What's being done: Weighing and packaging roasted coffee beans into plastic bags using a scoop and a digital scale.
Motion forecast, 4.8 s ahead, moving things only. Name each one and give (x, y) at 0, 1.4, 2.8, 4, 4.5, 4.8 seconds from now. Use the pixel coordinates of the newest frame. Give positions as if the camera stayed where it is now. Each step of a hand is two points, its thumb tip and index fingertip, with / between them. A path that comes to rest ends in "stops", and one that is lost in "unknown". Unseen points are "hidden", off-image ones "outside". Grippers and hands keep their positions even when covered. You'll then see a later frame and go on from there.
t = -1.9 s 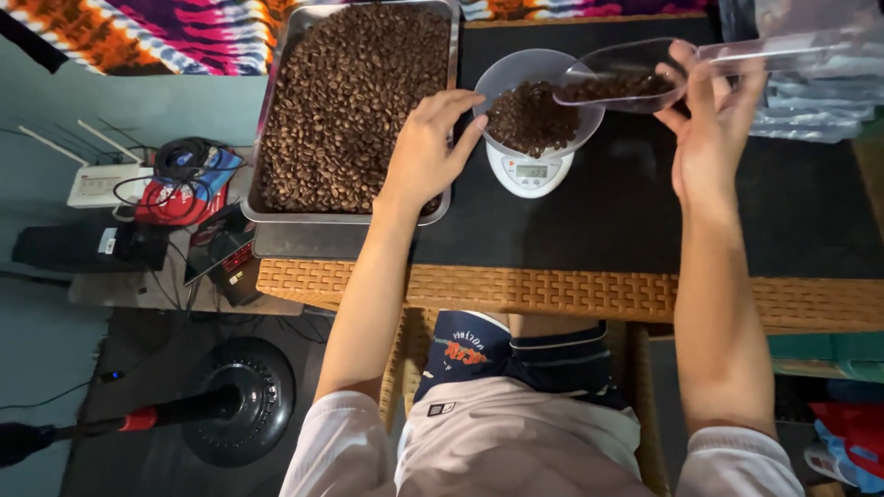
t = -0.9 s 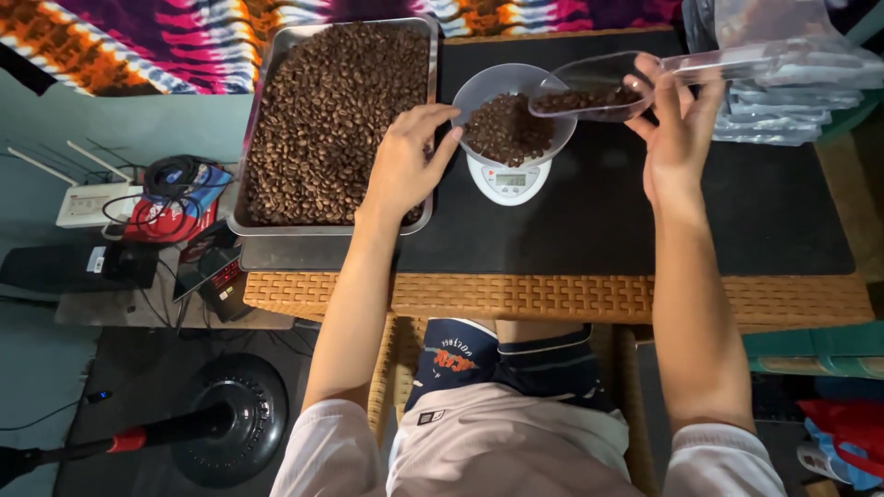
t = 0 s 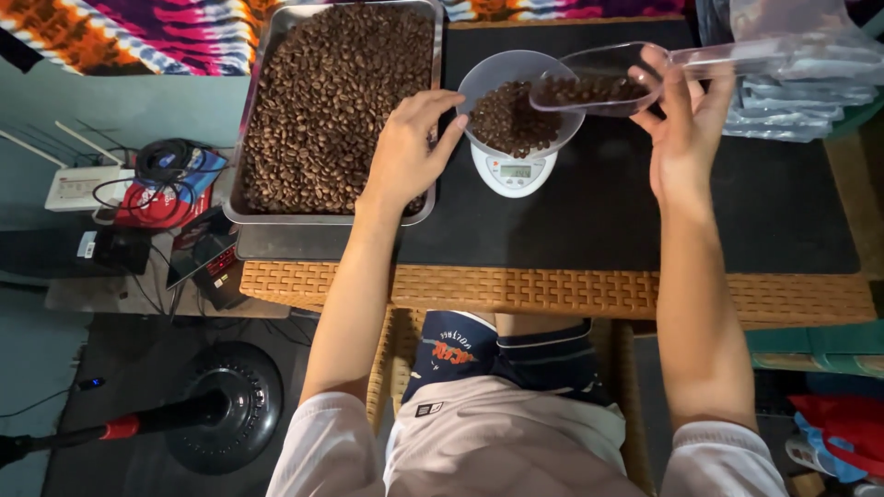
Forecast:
clear plastic scoop: (641, 75) (645, 72) (646, 72) (624, 62) (558, 94) (474, 102)
left hand: (463, 120)/(465, 98) (463, 121)/(465, 98) (464, 121)/(466, 98) (463, 121)/(464, 99) (449, 94)/(459, 63) (363, 97)/(380, 73)
right hand: (676, 71)/(691, 55) (682, 71)/(699, 53) (685, 66)/(704, 49) (659, 60)/(676, 39) (588, 105)/(606, 86) (548, 127)/(561, 106)

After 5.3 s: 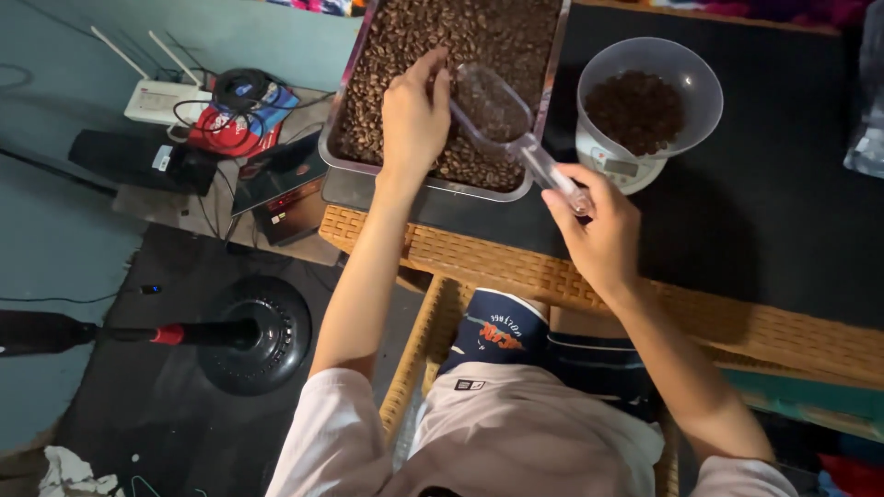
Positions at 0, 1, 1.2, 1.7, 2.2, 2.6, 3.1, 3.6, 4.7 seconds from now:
clear plastic scoop: (511, 130) (492, 129) stops
silvery plastic zip bag: outside outside outside outside (861, 180) (790, 143) (701, 170) (651, 275) (643, 269)
left hand: (441, 73)/(443, 48) (694, 120)/(705, 120) (809, 141)/(819, 132) (851, 112)/(854, 107) (858, 161)/(832, 170) (778, 115)/(773, 125) (526, 178)/(616, 145) (664, 227)/(659, 221) (661, 238)/(652, 228)
right hand: (548, 195)/(560, 173) (843, 169)/(860, 155) outside outside (783, 278)/(789, 274) (825, 271)/outside (812, 187)/(842, 165) (683, 200)/(692, 172) (680, 228)/(695, 242)

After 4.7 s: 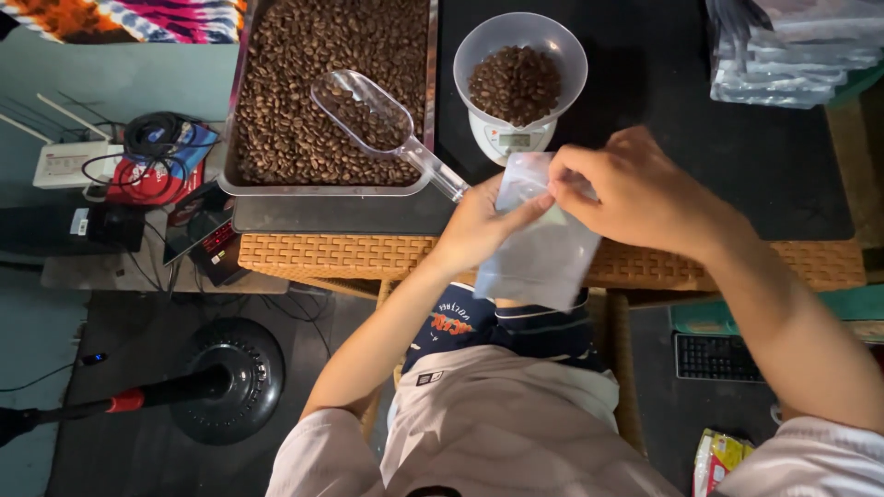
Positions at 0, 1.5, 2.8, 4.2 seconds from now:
clear plastic scoop: (384, 127) (383, 127) (337, 48) (344, 51)
silvery plastic zip bag: (539, 232) (339, 227) (350, 220) (531, 216)
left hand: (550, 200)/(545, 191) (319, 207)/(333, 188) (322, 197)/(340, 175) (539, 188)/(553, 171)
right hand: (556, 187)/(573, 197) (414, 190)/(418, 137) (361, 100)/(354, 48) (576, 75)/(572, 45)

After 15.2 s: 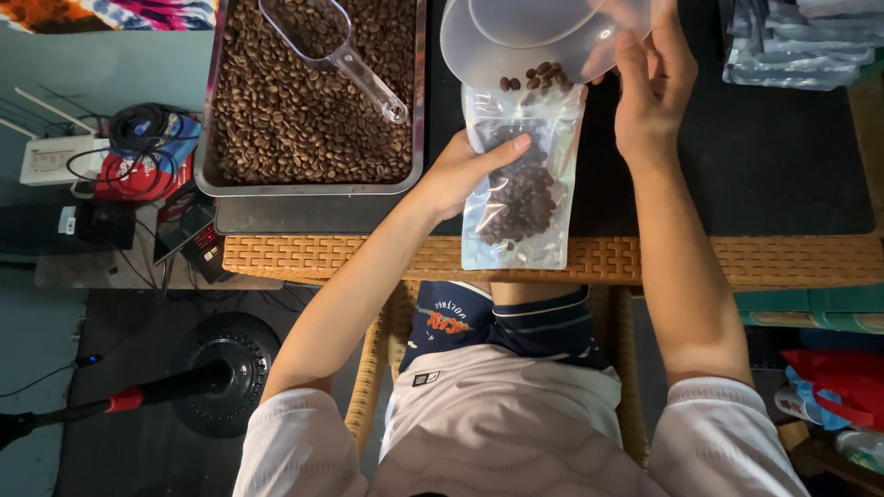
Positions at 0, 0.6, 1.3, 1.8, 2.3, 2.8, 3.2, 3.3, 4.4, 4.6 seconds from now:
translucent plastic bowl: (543, 26) (543, 26) (542, 25) (552, 33) (527, 45) (515, 54) (518, 57) (518, 56) (504, 57) (499, 57)
silvery plastic zip bag: (521, 177) (521, 176) (520, 175) (528, 190) (529, 201) (531, 203) (533, 201) (533, 199) outside outside
left hand: (525, 143)/(529, 118) (524, 142)/(528, 121) (522, 144)/(529, 125) (532, 156)/(540, 136) (537, 166)/(538, 168) (537, 171)/(552, 154) (533, 165)/(548, 150) (533, 166)/(549, 148) outside (523, 5)/outside
right hand: (625, 41)/outside (626, 40)/outside (634, 43)/outside (634, 31)/outside (584, 52)/(583, 21) (571, 47)/(560, 54) (574, 51)/(567, 53) (574, 52)/(565, 53) (575, 22)/outside outside

